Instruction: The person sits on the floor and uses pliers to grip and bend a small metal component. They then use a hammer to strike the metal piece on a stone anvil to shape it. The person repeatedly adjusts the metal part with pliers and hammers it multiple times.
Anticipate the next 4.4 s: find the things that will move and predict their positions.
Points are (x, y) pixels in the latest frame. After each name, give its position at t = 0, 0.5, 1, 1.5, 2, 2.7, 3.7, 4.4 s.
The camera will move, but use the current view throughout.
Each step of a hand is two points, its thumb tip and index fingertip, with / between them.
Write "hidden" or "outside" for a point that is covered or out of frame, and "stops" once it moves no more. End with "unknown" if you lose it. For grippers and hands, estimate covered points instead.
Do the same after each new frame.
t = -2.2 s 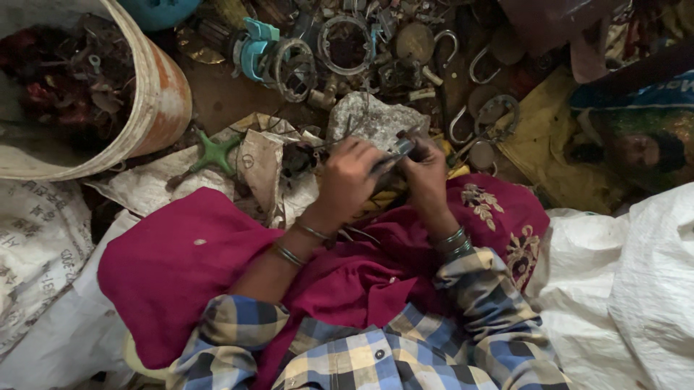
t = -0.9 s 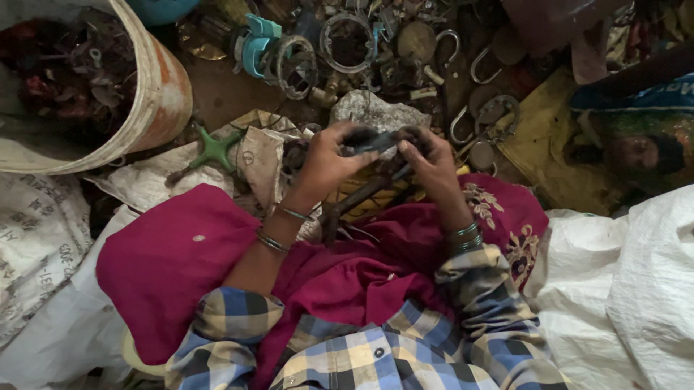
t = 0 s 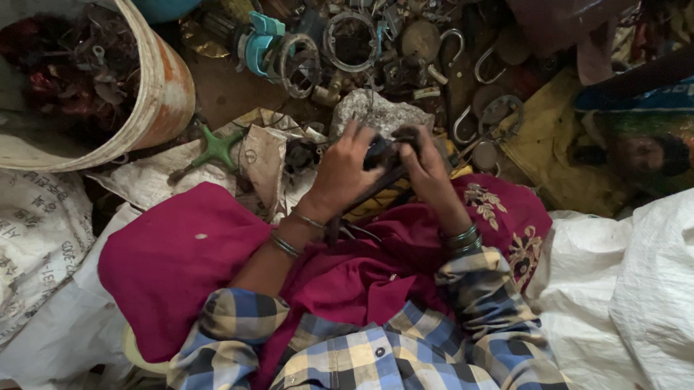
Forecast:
small metal motor core with copper winding: (388, 149) (418, 144) (436, 135) (394, 154) (435, 117) (405, 160) (409, 148) (406, 150)
left hand: (382, 167)/(374, 135) (359, 123)/(344, 115) (343, 125)/(328, 117) (384, 140)/(381, 128) (324, 95)/(318, 81) (403, 182)/(405, 176) (386, 163)/(386, 161) (389, 166)/(379, 156)
right hand: (401, 145)/(395, 134) (440, 122)/(429, 122) (463, 114)/(450, 110) (418, 146)/(407, 134) (444, 131)/(445, 125) (422, 145)/(403, 146) (427, 140)/(411, 138) (425, 146)/(411, 136)

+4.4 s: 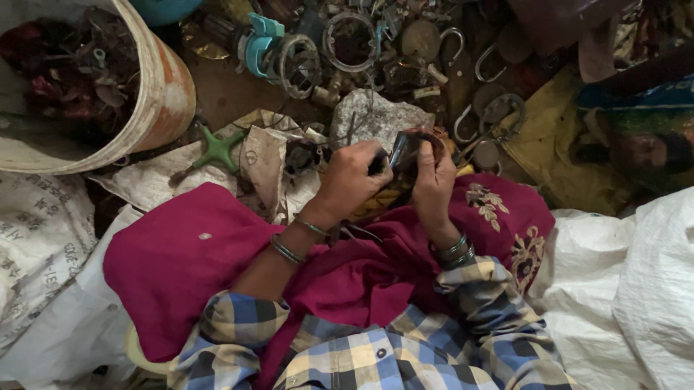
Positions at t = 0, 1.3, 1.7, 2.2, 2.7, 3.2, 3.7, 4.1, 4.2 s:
small metal motor core with copper winding: (407, 149) (402, 150) (411, 148) (409, 151) (406, 161) (406, 161) (411, 154) (396, 160) (396, 161)
left hand: (390, 165)/(379, 156) (387, 161)/(379, 158) (395, 162)/(393, 155) (394, 165)/(392, 154) (389, 177)/(391, 159) (391, 175)/(393, 160) (394, 165)/(402, 145) (394, 161)/(391, 143) (392, 162)/(388, 149)
right hand: (425, 145)/(412, 135) (421, 138)/(417, 130) (428, 134)/(425, 125) (422, 134)/(414, 127) (424, 148)/(420, 138) (424, 148)/(419, 139) (427, 137)/(419, 129) (412, 144)/(403, 138) (412, 144)/(403, 138)

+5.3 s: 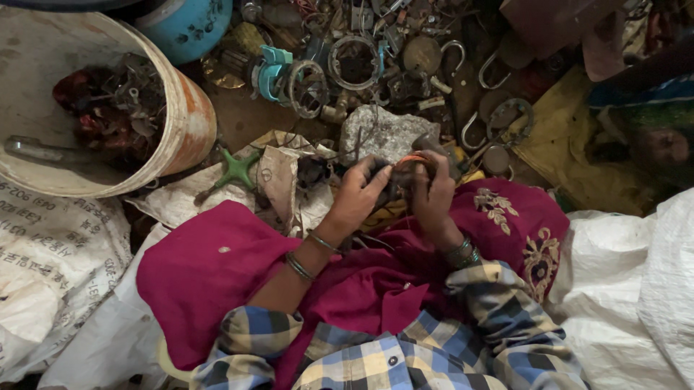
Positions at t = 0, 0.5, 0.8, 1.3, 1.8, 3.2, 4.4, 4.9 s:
small metal motor core with copper winding: (403, 173) (409, 170) (399, 153) (389, 175) (386, 167) (358, 186) (367, 218) (366, 196)
left hand: (390, 168)/(393, 172) (397, 177)/(399, 177) (398, 180)/(387, 160) (394, 193)/(386, 180) (364, 148)/(378, 157) (348, 138)/(352, 172) (364, 166)/(368, 194) (374, 181)/(360, 151)
right hand: (421, 165)/(422, 152) (421, 155)/(412, 144) (442, 144)/(428, 135) (400, 171)/(398, 158) (389, 174)/(390, 163) (371, 199)/(361, 190) (373, 243)/(381, 223) (367, 215)/(372, 191)

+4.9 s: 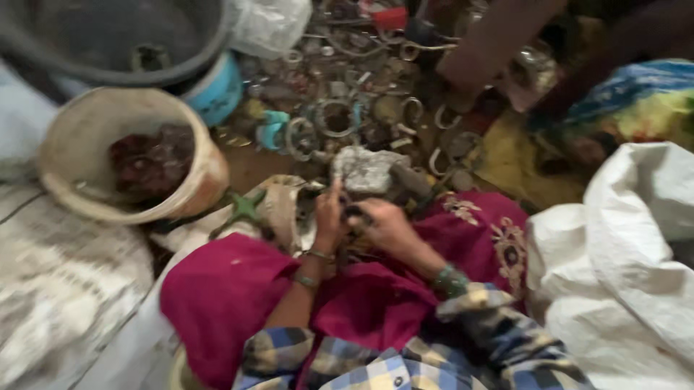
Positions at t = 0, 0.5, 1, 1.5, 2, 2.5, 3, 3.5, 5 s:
small metal motor core with copper winding: (347, 212) (348, 209) (345, 211) (348, 215) (348, 215) (346, 217) (352, 217) (349, 218) (359, 204)
left hand: (353, 204)/(340, 184) (338, 180)/(339, 206) (334, 181)/(335, 207) (344, 184)/(340, 211) (341, 184)/(345, 209) (339, 182)/(340, 207) (355, 186)/(349, 213) (350, 184)/(341, 213) (350, 181)/(358, 189)
right hand: (347, 219)/(350, 200) (357, 215)/(356, 209) (358, 219)/(354, 213) (357, 233)/(360, 224) (356, 232)/(353, 221) (353, 228)/(354, 224) (355, 226)/(347, 225) (357, 229)/(348, 224) (364, 217)/(358, 212)

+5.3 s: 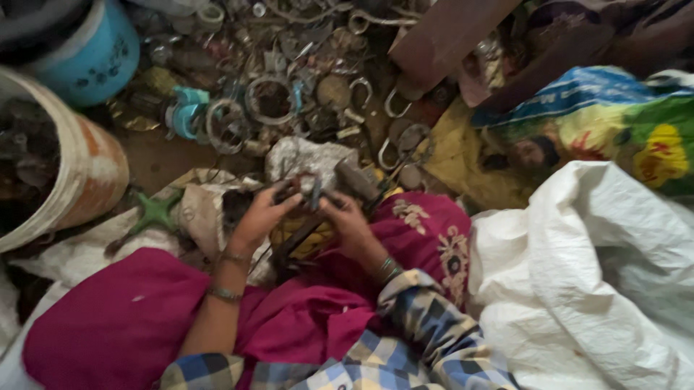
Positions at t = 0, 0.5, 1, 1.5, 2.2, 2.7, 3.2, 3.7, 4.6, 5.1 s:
small metal motor core with copper winding: (308, 193) (277, 176) (235, 155) (276, 164) (268, 175) (271, 178) stops
hammer with heavy steel head: (345, 188) (345, 188) (345, 188) (345, 188) (345, 188) (345, 188) (366, 195) (352, 176) (300, 178) (411, 125)
thin dark metal rod: hidden hidden (285, 195) (394, 171) (416, 157) stops
left hand: (300, 193)/(304, 180) (272, 187)/(269, 185) (233, 169)/(231, 164) (272, 180)/(265, 176) (263, 185)/(253, 175) (264, 185)/(256, 184) (257, 183)/(254, 185) (262, 187)/(256, 179) (262, 182)/(258, 185) (261, 188)/(259, 186)
right hand: (323, 199)/(318, 193) (354, 192)/(354, 180) (293, 245)/(294, 226) (366, 190)/(365, 176) (336, 226)/(337, 215) (322, 227)/(323, 214) (346, 217)/(347, 218) (320, 222)/(335, 205) (302, 224)/(304, 196) (349, 204)/(365, 188)

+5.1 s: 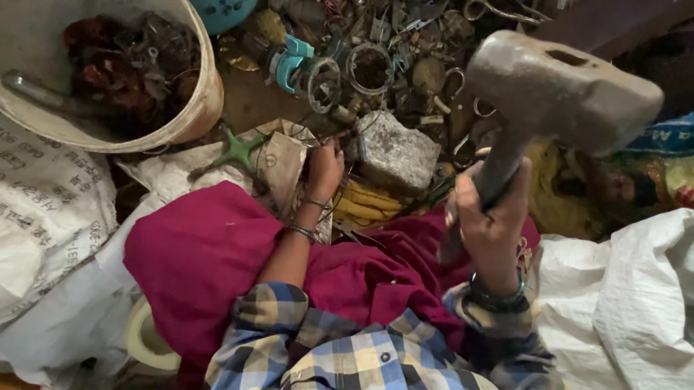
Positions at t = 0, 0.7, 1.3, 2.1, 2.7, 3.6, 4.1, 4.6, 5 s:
small metal motor core with copper winding: (351, 148) (354, 156) (355, 153) (373, 139) (385, 156) (387, 174) (380, 173) (390, 163) (386, 164)
hammer with heavy steel head: (531, 125) (448, 154) (416, 155) (408, 158) stops
left hand: (339, 154)/(336, 152) (343, 151)/(334, 157) (348, 147)/(339, 141) (355, 129)/(351, 125) (373, 146)/(374, 138) (379, 158)/(376, 146) (388, 174)/(386, 184) (383, 169)/(380, 141) (370, 164)/(377, 147)
right hand: (459, 186)/(479, 174) (431, 212)/(445, 188) (417, 177)/(414, 179) (390, 150)/(385, 141) (402, 161)/(397, 159) (398, 163)/(393, 156) (400, 168)/(398, 150) (400, 171)/(402, 154) (396, 176)/(394, 163)

